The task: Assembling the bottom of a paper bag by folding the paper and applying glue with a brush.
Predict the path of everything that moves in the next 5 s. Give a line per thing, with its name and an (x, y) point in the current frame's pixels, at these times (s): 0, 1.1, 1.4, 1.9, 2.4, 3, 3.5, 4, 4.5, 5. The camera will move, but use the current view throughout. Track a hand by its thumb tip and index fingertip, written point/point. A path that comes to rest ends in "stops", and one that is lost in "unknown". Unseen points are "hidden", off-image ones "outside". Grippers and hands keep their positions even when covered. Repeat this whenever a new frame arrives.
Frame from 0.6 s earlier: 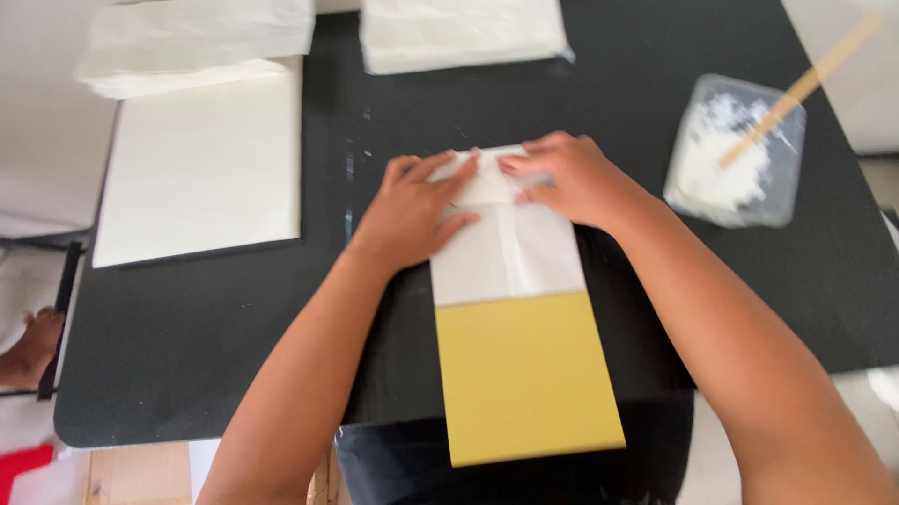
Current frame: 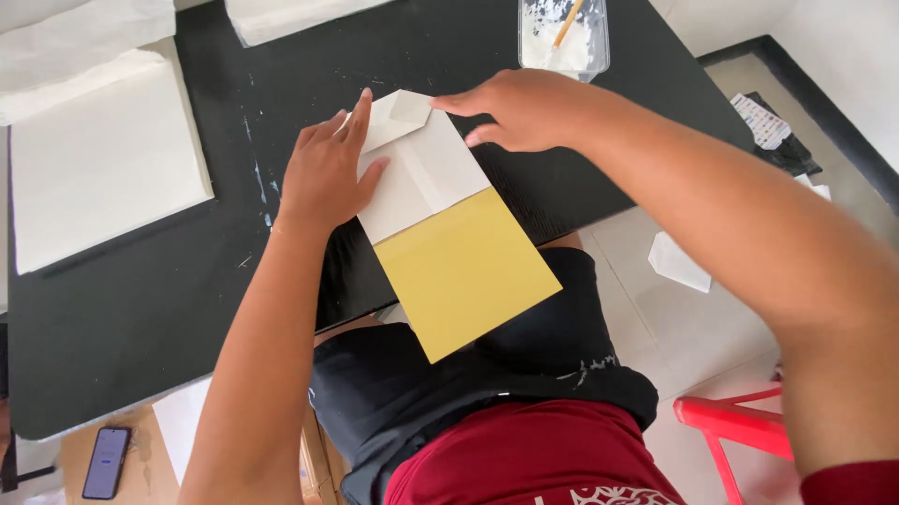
white paper bag with yellow cardboard insert: (437, 222) (439, 221) (428, 204) (424, 195) (425, 198) (424, 200) (420, 200) (422, 198) stops
left hand: (385, 159)/(367, 95) (396, 162)/(381, 88) (378, 160)/(356, 96) (373, 135)/(349, 103) (373, 136)/(351, 114) (368, 132)/(352, 111) (367, 130)/(345, 106) (389, 139)/(377, 112) (375, 128)/(370, 109) (383, 136)/(375, 114)
right hand: (471, 138)/(432, 100) (409, 69)/(390, 52) (392, 119)/(371, 96) (400, 123)/(381, 93) (400, 125)/(387, 95) (397, 126)/(375, 98) (395, 127)/(381, 94) (398, 128)/(392, 90) (395, 124)/(388, 93) (394, 125)/(382, 109)

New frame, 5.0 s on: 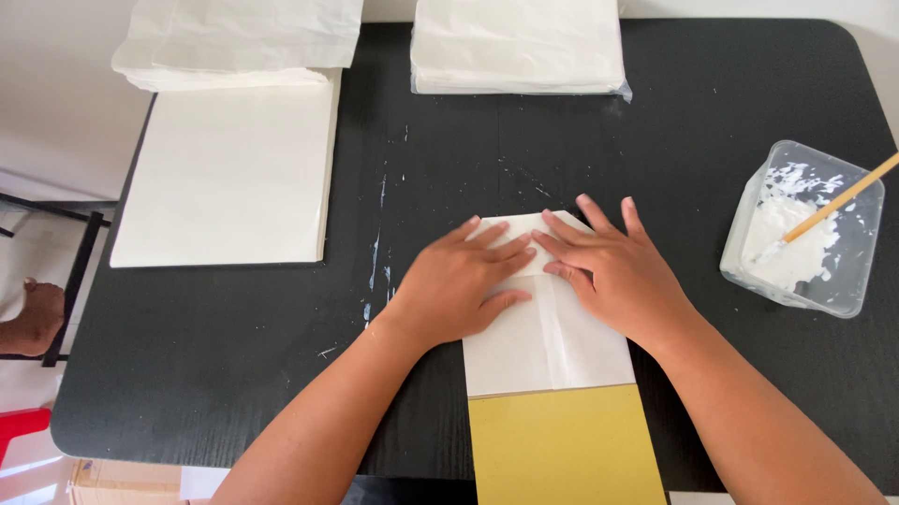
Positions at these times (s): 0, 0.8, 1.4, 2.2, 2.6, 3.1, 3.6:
white paper bag with yellow cardboard insert: (551, 376) (549, 376) (534, 389) (568, 256) (504, 125) stops
left hand: (531, 293)/(530, 255) (504, 269)/(511, 248) (497, 239)/(500, 210) (481, 248)/(486, 169) (397, 208)/(437, 185) (400, 209)/(442, 183) (385, 207)/(448, 181)
right hand: (544, 270)/(536, 238) (549, 267)/(544, 251) (539, 263)/(554, 225) (805, 157)/(785, 177) (799, 155)/(818, 162) (790, 157)/(784, 165) (781, 156)/(771, 160)

